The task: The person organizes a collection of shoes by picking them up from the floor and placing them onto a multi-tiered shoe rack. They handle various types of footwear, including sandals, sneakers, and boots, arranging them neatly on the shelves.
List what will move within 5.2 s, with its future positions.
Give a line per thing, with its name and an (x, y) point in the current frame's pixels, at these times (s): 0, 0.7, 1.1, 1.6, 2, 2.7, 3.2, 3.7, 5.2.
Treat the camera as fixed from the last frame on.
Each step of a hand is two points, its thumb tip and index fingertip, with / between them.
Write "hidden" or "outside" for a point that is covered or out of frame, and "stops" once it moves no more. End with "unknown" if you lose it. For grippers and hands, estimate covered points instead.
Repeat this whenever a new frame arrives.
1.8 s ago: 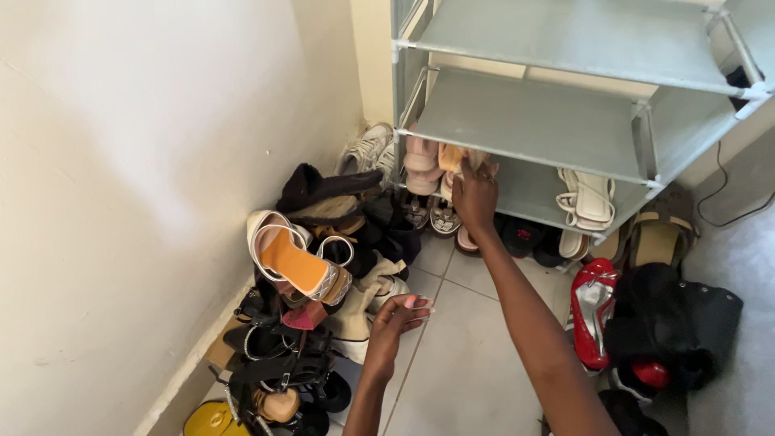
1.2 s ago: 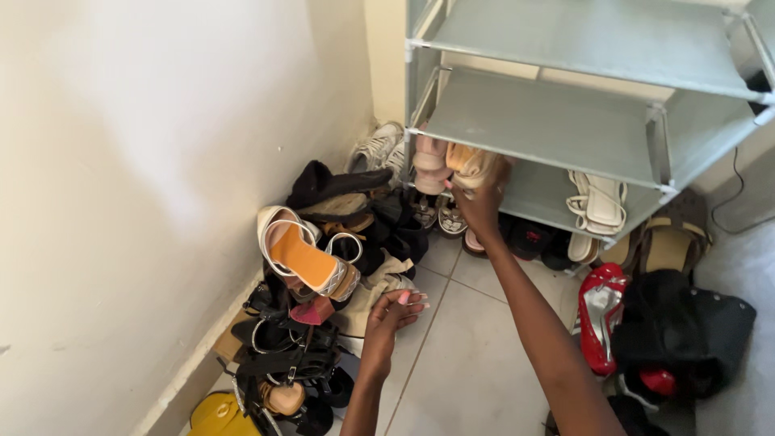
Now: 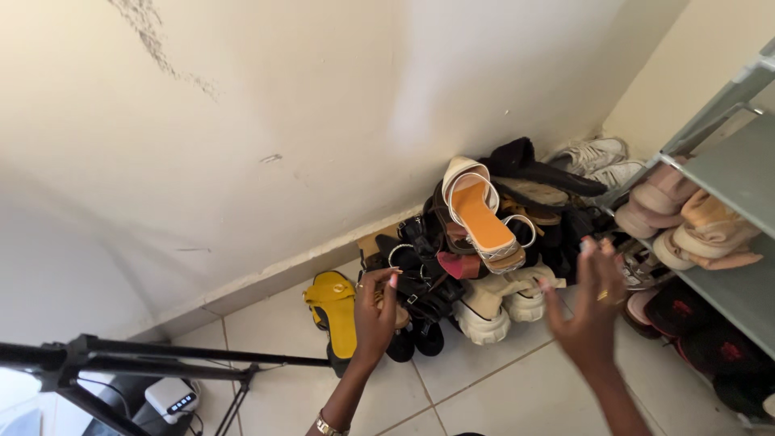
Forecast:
yellow slide sandal with black sole: (322, 312) (322, 312) (322, 312) (344, 295) (348, 287) outside outside outside (713, 344)
yellow slide sandal with black sole: (338, 315) (342, 296) (327, 292) (344, 288) (327, 290) (558, 256) (577, 332) (565, 339) (577, 350)
left hand: (395, 279)/(393, 271) (371, 314)/(325, 298) (347, 299)/(323, 303) (378, 307)/(329, 291) (341, 302)/(322, 293) (551, 363)/(529, 270) (556, 394)/(548, 321) (548, 397)/(553, 345) (569, 378)/(619, 373)
right hand: (548, 288)/(588, 251) (503, 351)/(515, 314) (509, 356)/(518, 320) (508, 359)/(513, 324) (516, 362)/(523, 327) (518, 395)/(533, 339) outside/(611, 413) outside/(683, 434) (543, 422)/(583, 399)

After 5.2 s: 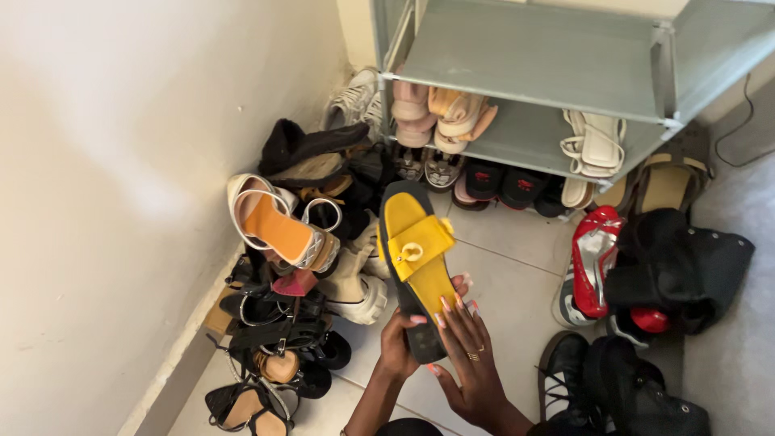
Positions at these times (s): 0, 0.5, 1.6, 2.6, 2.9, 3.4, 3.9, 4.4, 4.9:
yellow slide sandal with black sole: (419, 257) (491, 236) (494, 136) (494, 157) stops
yellow slide sandal with black sole: (404, 297) (395, 284) (402, 287) (523, 170) (516, 131) (503, 138) (498, 134) stops
left hand: (417, 320)/(448, 279) (414, 316)/(416, 304) (421, 332)/(399, 295) (452, 302)/(432, 279) (448, 333)/(431, 304) (444, 333)/(426, 304) (445, 335)/(424, 305) (441, 335)/(423, 307) (335, 291)/(279, 288)
right hand: (436, 361)/(442, 321) (500, 290)/(522, 261) (470, 159)/(505, 139) (555, 212)/(545, 194) (526, 135)/(530, 130) (508, 152)/(519, 146) (473, 153)/(508, 122) (463, 173)/(502, 137) (412, 314)/(414, 276)

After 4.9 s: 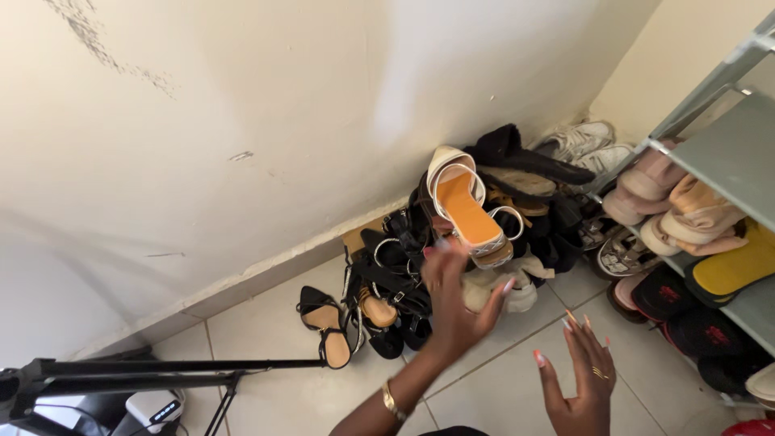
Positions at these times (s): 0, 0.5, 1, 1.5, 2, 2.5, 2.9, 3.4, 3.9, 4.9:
yellow slide sandal with black sole: (714, 288) (714, 288) (714, 288) (714, 288) (714, 288) (714, 288) (714, 288) (714, 288) (714, 288) (735, 280)
white pointed flat with orange insole: (463, 202) (438, 207) (422, 199) (420, 204) (514, 259) (494, 253) (537, 270) outside outside outside
white pointed flat with orange insole: (492, 243) (492, 243) (452, 223) (594, 280) outside outside outside outside outside (746, 329)
left hand: (503, 288)/(466, 253) (448, 244)/(438, 223) (421, 230)/(414, 216) (418, 269)/(412, 245) (495, 322)/(498, 300) (478, 314)/(481, 295) (519, 334)/(524, 316) (766, 384)/outside outside (684, 307)/(713, 267)
right hand: (541, 358)/(569, 328) (490, 277)/(492, 259) (471, 236)/(452, 240) (650, 369)/(638, 328) (739, 351)/outside (727, 318)/outside (728, 320)/outside (719, 332)/(758, 321) (705, 335)/(756, 338) (773, 324)/(746, 332)

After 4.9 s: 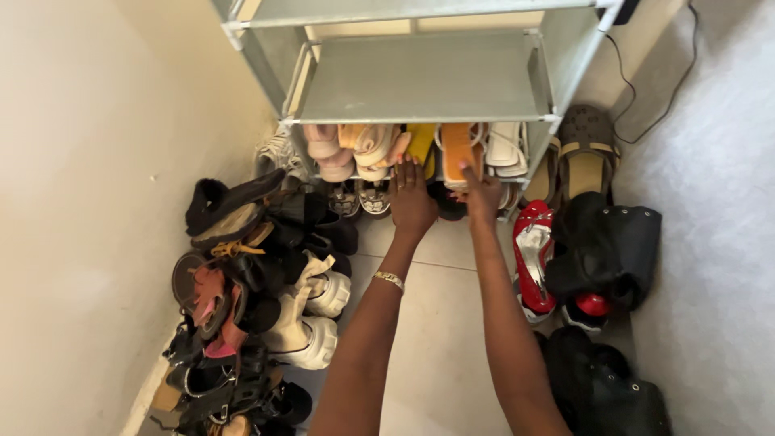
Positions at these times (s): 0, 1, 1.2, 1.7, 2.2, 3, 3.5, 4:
yellow slide sandal with black sole: (427, 155) hidden hidden hidden hidden (412, 188) stops
yellow slide sandal with black sole: (419, 143) hidden hidden hidden hidden (410, 182) stops
white pointed flat with orange insole: (460, 151) (410, 140) (410, 139) (406, 145) (397, 157) stops
white pointed flat with orange insole: (461, 177) (416, 158) (416, 158) (413, 162) (402, 176) stops
black fuzzy slipper: (230, 199) (230, 199) (230, 199) (230, 199) (230, 199) (230, 199) (251, 203) (219, 229)
brown thong sandal with dark sole: (203, 291) (203, 291) (203, 291) (203, 291) (203, 291) (191, 294) (185, 295) (184, 291)
left hand: (426, 195)/(413, 157) (401, 164)/(382, 167) (411, 163)/(382, 164) (406, 161)/(395, 169) (419, 175)/(404, 170) (249, 251)/(222, 253) (250, 263)/(237, 258) (254, 260)/(223, 260)
right hand: (465, 163)/(465, 177) (418, 140)/(437, 137) (417, 142)/(436, 138) (420, 143)/(422, 138) (418, 222)/(433, 202) (312, 251)/(307, 233) (288, 170)/(301, 177) (253, 224)/(267, 200)

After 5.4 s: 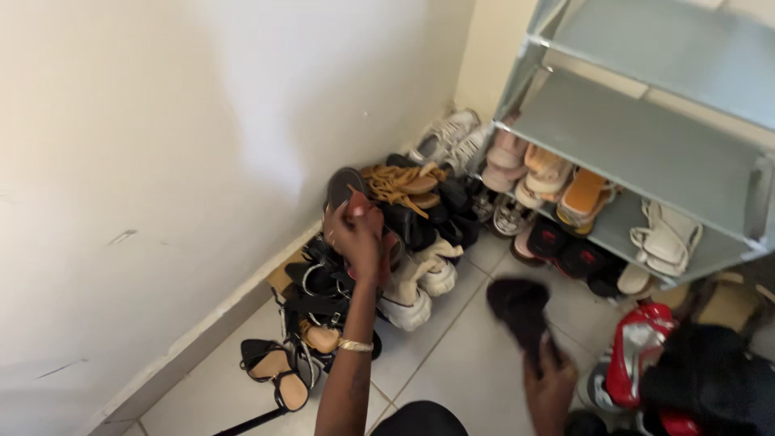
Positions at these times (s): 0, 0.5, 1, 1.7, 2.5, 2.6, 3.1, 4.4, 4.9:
black fuzzy slipper: (524, 317) (497, 339) (509, 355) stops
brown thong sandal with pink heel lining: (385, 257) (385, 257) (379, 248) (521, 221) (579, 257) (578, 262) (593, 251) (619, 227) (629, 220)
brown thong sandal with dark sole: (355, 206) (361, 207) (361, 202) (373, 208) (387, 221) stops
left hand: (359, 212)/(345, 207) (373, 208)/(331, 211) (388, 219)/(347, 212) (398, 242)/(357, 214) (498, 238)/(513, 230) (538, 232)/(556, 214) (599, 317)/(589, 271) (416, 283)/(418, 277) (417, 287)/(419, 282)
right hand: (522, 357)/(542, 331) (479, 380)/(507, 354) (381, 233)/(385, 251) (556, 269)/(526, 262) (594, 317)/(565, 301) (574, 313)/(544, 305) (580, 319)/(560, 301) (609, 243)/(595, 243) (619, 230)/(625, 231)

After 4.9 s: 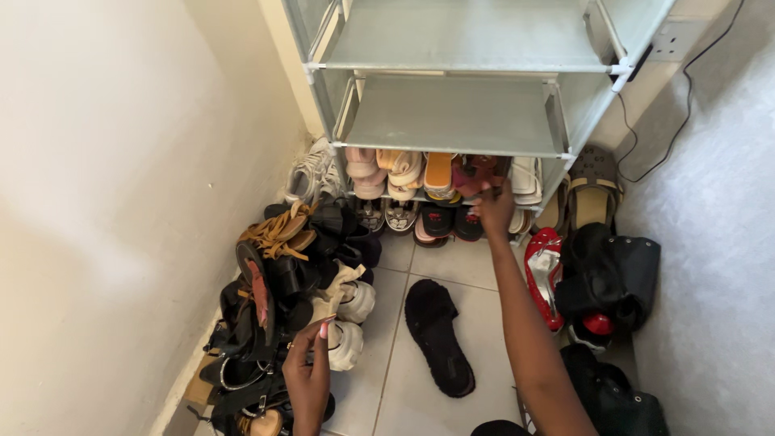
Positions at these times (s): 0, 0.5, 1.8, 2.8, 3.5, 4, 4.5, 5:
black fuzzy slipper: (438, 337) (438, 337) (438, 337) (438, 337) (438, 337) (438, 337) (438, 337) (425, 327)
brown thong sandal with pink heel lining: (480, 174) (479, 175) (483, 176) (424, 327) (525, 162) (524, 171) stops
left hand: (323, 329)/(326, 322) (333, 326)/(337, 320) (285, 317)/(236, 314) (287, 332)/(239, 323) (317, 346)/(262, 331) (319, 347)/(265, 329) (321, 343)/(269, 327) (298, 320)/(258, 312)
right hand: (484, 184)/(491, 182) (487, 183)/(490, 179) (490, 191)/(489, 202) (460, 352)/(447, 370) (543, 167)/(527, 175) (552, 173)/(529, 190) (468, 273)/(485, 270) (427, 382)/(460, 339)

